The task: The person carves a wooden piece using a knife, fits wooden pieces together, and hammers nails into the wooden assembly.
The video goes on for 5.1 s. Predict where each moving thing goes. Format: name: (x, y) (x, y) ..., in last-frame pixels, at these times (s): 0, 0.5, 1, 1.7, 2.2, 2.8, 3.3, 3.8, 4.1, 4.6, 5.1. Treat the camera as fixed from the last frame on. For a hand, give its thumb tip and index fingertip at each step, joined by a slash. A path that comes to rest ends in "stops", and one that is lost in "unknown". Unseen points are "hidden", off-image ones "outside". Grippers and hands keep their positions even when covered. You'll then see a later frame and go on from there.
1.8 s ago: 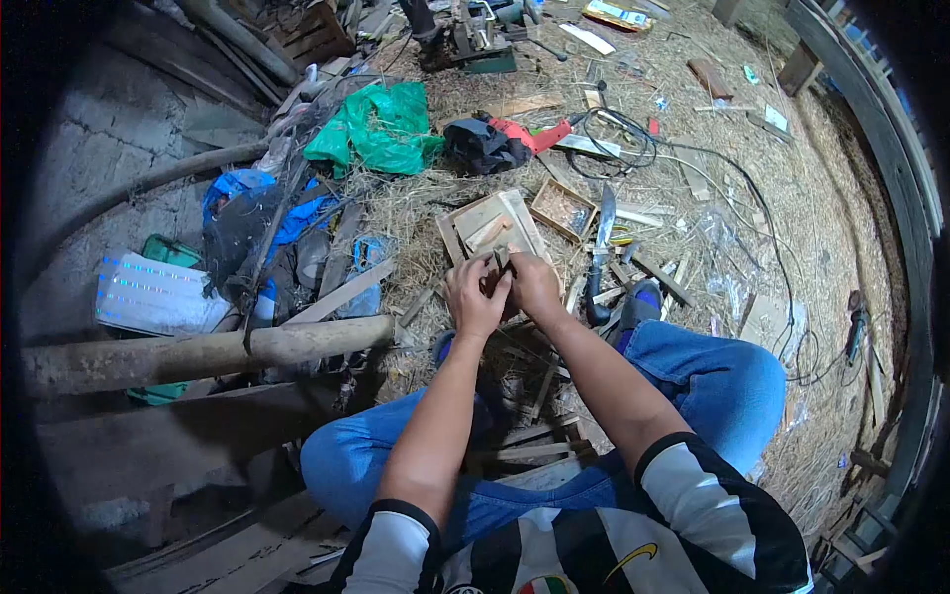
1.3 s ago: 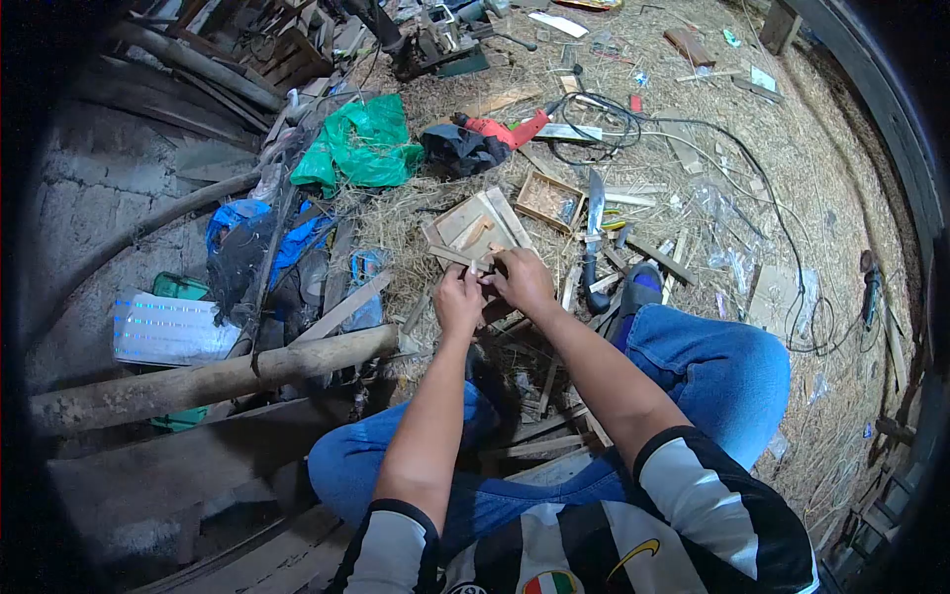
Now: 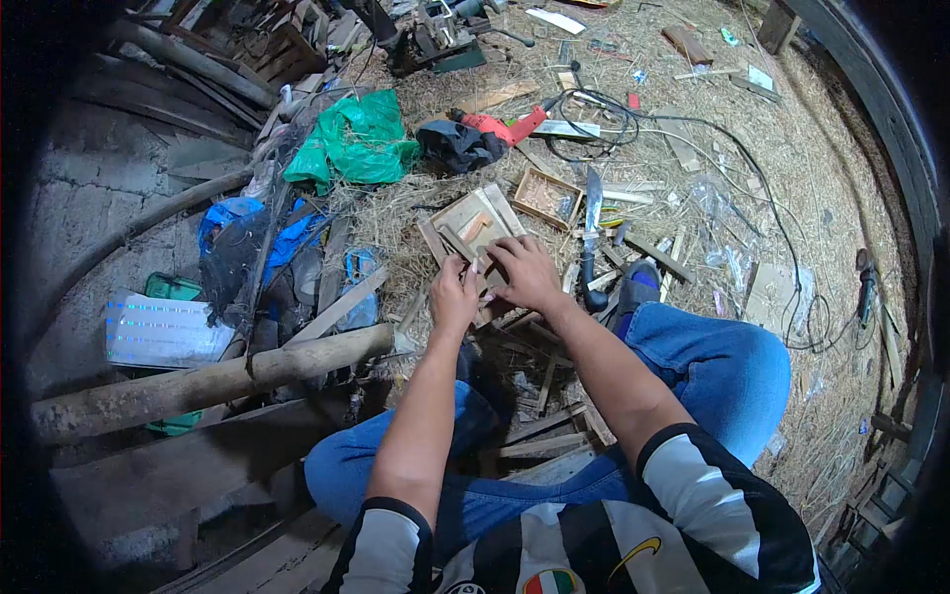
flat orange-brown wooden piece: hidden hidden hidden (385, 230) (357, 295) (385, 268) (384, 288) (410, 289) (419, 299) (458, 267) (477, 259)
narrow grey-brown wooden strip: (460, 247) (456, 249) (483, 249) (530, 246) (417, 296) (419, 305) (413, 317) (427, 318) (445, 304) (462, 291) hidden
left hand: (472, 267)/(462, 260) (471, 271)/(458, 265) (488, 280)/(472, 267) (388, 239)/(395, 240) (307, 296)/(345, 279) (339, 285)/(380, 282) (318, 295)/(374, 265) (373, 306)/(388, 289) (391, 310)/(402, 290) (444, 268)/(446, 266) (469, 259)/(468, 259)
right hand: (493, 294)/(492, 246) (482, 290)/(481, 257) (507, 264)/(513, 251) (494, 191)/(488, 183) (425, 324)/(444, 287) (423, 340)/(442, 304) (419, 352)/(439, 319) (430, 336)/(433, 304) (431, 321)/(425, 282) (455, 282)/(457, 275) (479, 269)/(478, 264)

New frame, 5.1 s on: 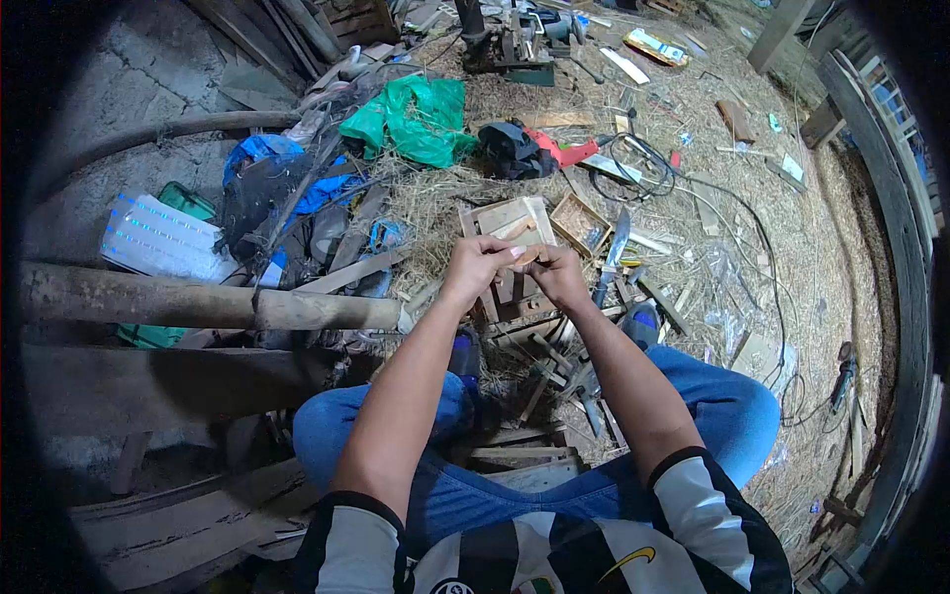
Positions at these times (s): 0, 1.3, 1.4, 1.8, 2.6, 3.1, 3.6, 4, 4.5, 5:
flat orange-brown wooden piece: (524, 255) (504, 262) (505, 261) (502, 262) (519, 258) (523, 259) (523, 260) (516, 258) stops
right hand: (522, 266)/(522, 260) (516, 273)/(524, 255) (515, 273)/(524, 253) (516, 273)/(521, 251) (563, 238)/(563, 224) (589, 207)/(591, 211) (595, 238)/(596, 239) (596, 236)/(599, 237) (599, 228)/(602, 232) (596, 181)/(598, 188)

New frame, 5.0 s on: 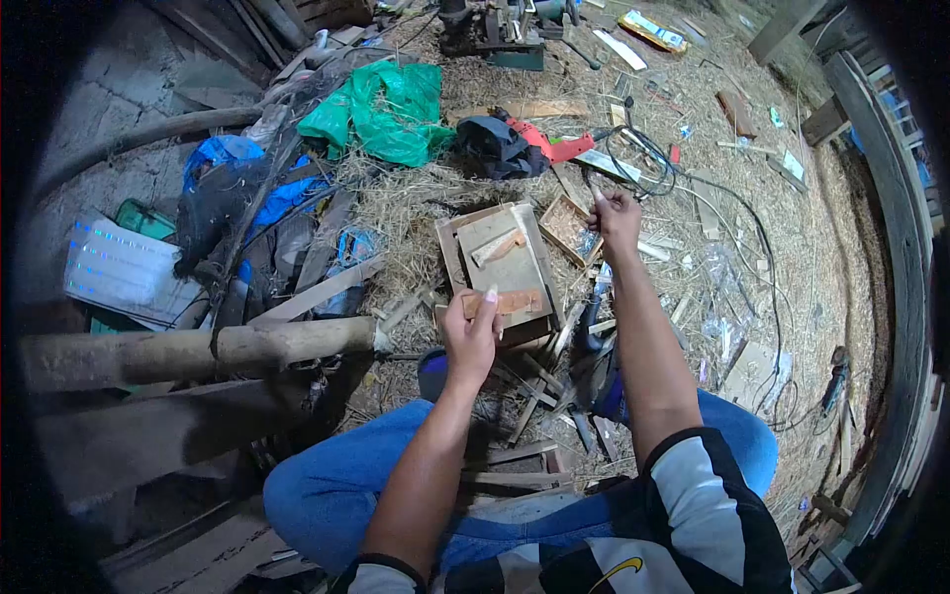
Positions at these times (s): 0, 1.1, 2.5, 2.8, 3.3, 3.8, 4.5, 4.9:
claw hammer with wooden handle: (659, 315) (659, 315) (659, 315) (659, 315) (659, 315) (647, 304) (635, 262) (547, 332)
right hand: (597, 190)/(599, 198) (511, 288)/(519, 283) (520, 311)/(511, 297) (535, 307)/(528, 287) (631, 308)/(642, 306) (660, 318)/(666, 311) (636, 300)/(647, 287) (582, 403)/(576, 358)

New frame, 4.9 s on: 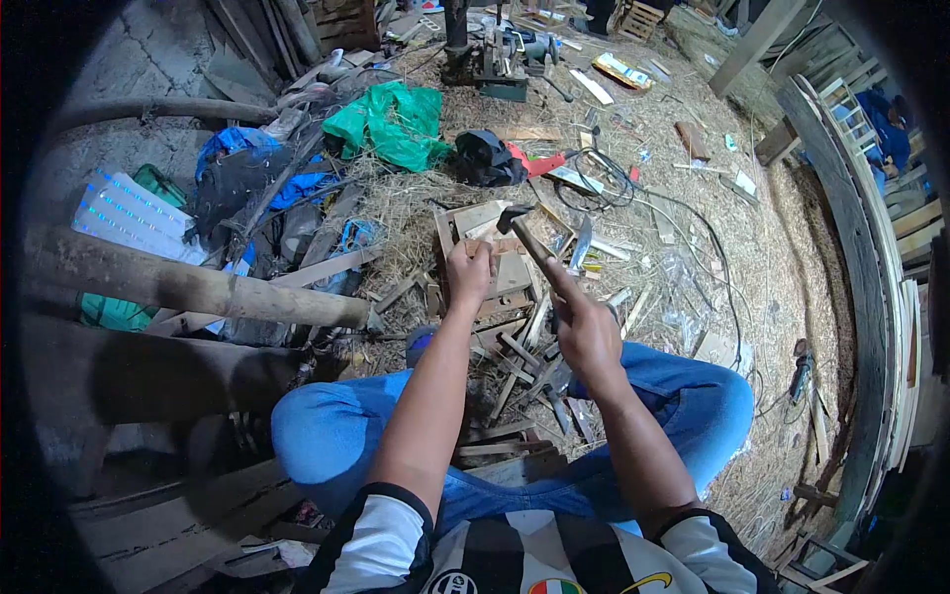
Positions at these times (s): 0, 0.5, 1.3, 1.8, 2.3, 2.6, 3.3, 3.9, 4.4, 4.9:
right hand: (563, 304)/(556, 262) (563, 314)/(551, 270) (558, 313)/(548, 272) (561, 325)/(546, 271) (558, 314)/(553, 267) (559, 318)/(552, 269) (559, 315)/(552, 267) (558, 328)/(549, 274) stops

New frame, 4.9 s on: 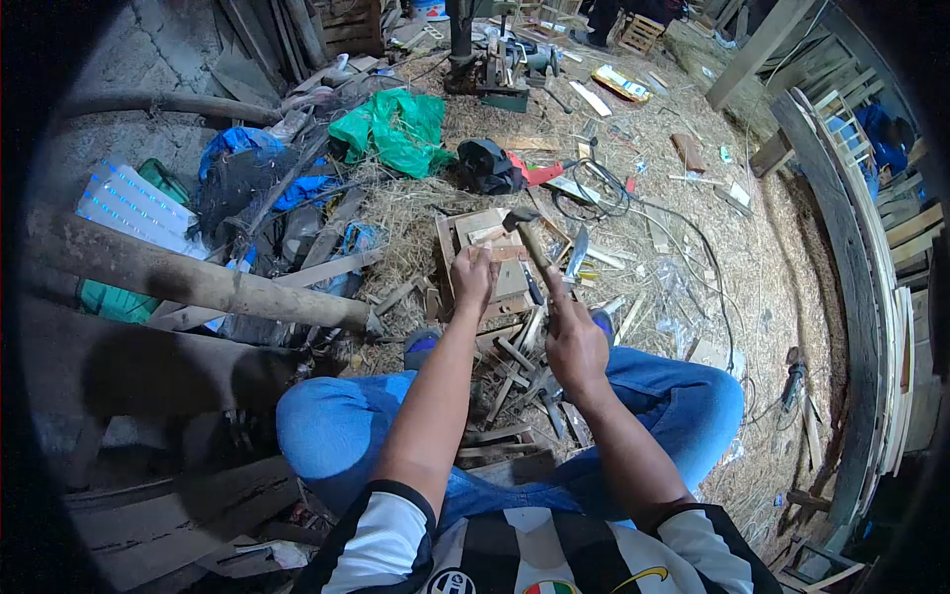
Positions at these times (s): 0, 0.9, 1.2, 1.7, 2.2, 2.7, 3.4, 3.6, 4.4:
claw hammer with wooden handle: (536, 251) (529, 263) (579, 269) (579, 314) hidden hidden hidden hidden hidden
left hand: (487, 244)/(491, 255) (488, 242)/(488, 255) (468, 239)/(481, 250) (478, 238)/(487, 250) (493, 235)/(493, 252) (489, 234)/(493, 245) stops
right hand: (557, 325)/(550, 274) (563, 324)/(552, 275) (561, 301)/(579, 297) (566, 332)/(578, 334) (569, 260)/(571, 262) (553, 251)/(555, 247) stops

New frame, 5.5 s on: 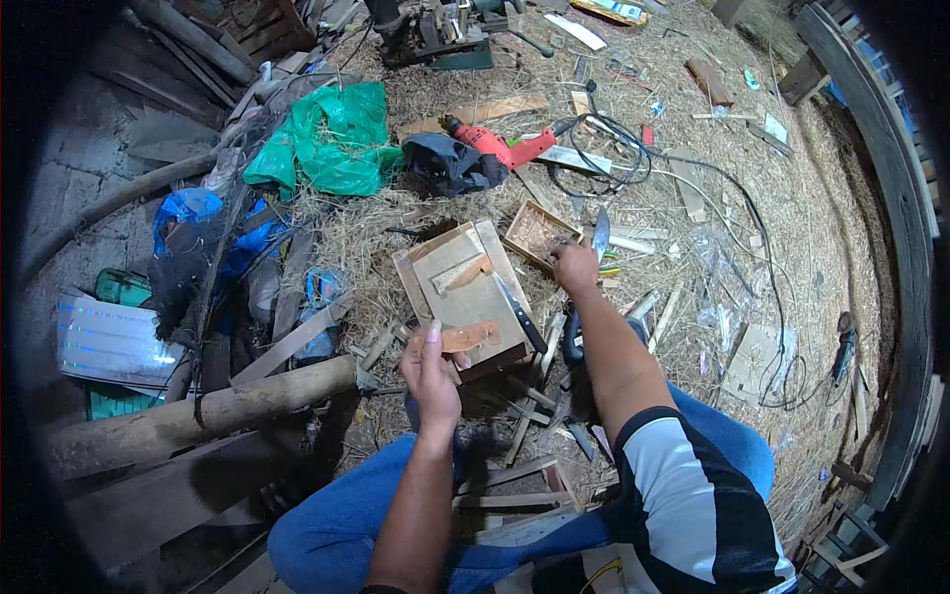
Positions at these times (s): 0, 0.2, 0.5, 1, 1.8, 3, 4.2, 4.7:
left hand: (429, 330)/(449, 330) (428, 329)/(448, 329) (431, 330)/(452, 330) (429, 327)/(451, 330) (424, 328)/(446, 329) (421, 327)/(449, 325) (420, 341)/(448, 346) (437, 348)/(454, 340)
right hand: (558, 258)/(559, 254) (558, 258)/(559, 256) (565, 245)/(567, 246) (557, 236)/(563, 232) (565, 260)/(566, 258) (564, 256)/(566, 248) (510, 232)/(517, 231) (453, 356)/(468, 348)

